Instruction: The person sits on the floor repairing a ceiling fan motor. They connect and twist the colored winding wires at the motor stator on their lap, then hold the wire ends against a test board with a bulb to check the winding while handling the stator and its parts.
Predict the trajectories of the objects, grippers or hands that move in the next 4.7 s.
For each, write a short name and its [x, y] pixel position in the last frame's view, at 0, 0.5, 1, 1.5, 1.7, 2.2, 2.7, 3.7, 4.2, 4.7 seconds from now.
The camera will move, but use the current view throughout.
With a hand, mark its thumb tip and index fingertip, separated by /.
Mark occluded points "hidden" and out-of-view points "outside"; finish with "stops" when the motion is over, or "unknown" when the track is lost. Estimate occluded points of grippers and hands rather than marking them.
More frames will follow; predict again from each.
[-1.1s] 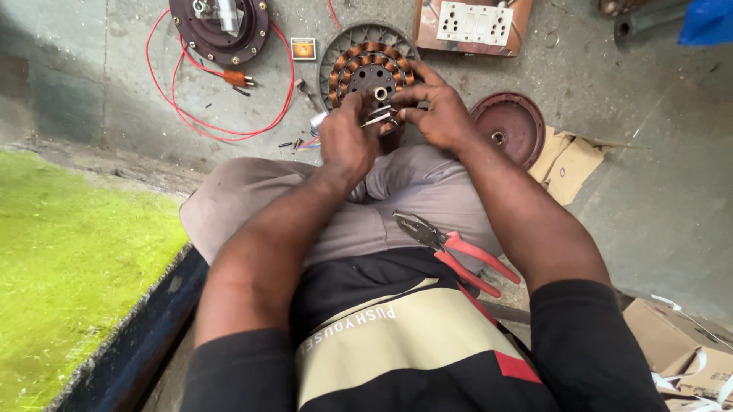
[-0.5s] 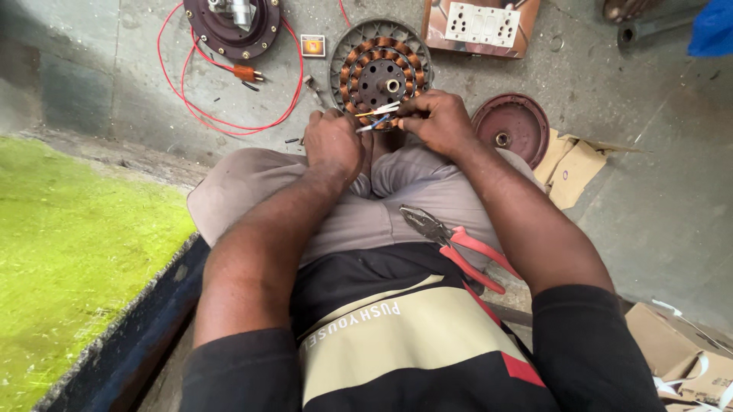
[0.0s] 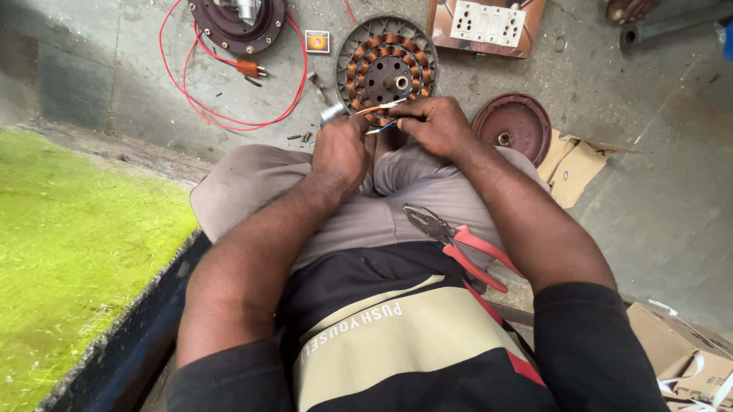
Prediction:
left hand: [369, 132]/[366, 123] [368, 132]/[379, 120] [381, 133]/[387, 119] [380, 129]/[386, 118] [387, 128]/[389, 124] [390, 126]/[386, 125] [379, 131]/[378, 124] [386, 133]/[382, 127] [386, 129]/[385, 121] [383, 130]/[383, 121]

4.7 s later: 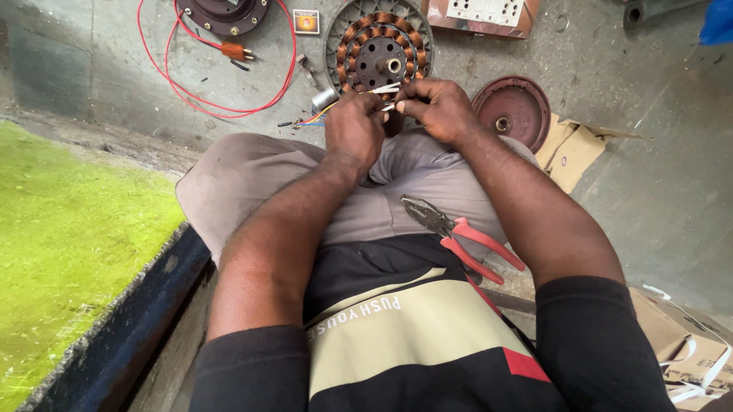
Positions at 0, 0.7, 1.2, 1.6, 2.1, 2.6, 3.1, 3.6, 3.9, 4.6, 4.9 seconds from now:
left hand: [380, 115]/[379, 105] [387, 108]/[388, 98] [390, 107]/[391, 100] [377, 110]/[381, 97] [372, 106]/[377, 97] [370, 110]/[376, 97] [371, 108]/[375, 98] [364, 107]/[371, 89] [368, 103]/[379, 94] stops
right hand: [403, 109]/[401, 100] [404, 108]/[402, 97] [407, 109]/[405, 95] [399, 106]/[399, 93] [393, 107]/[394, 95] [397, 101]/[397, 90] [404, 99]/[403, 84] [392, 111]/[392, 96] [393, 107]/[395, 94] stops

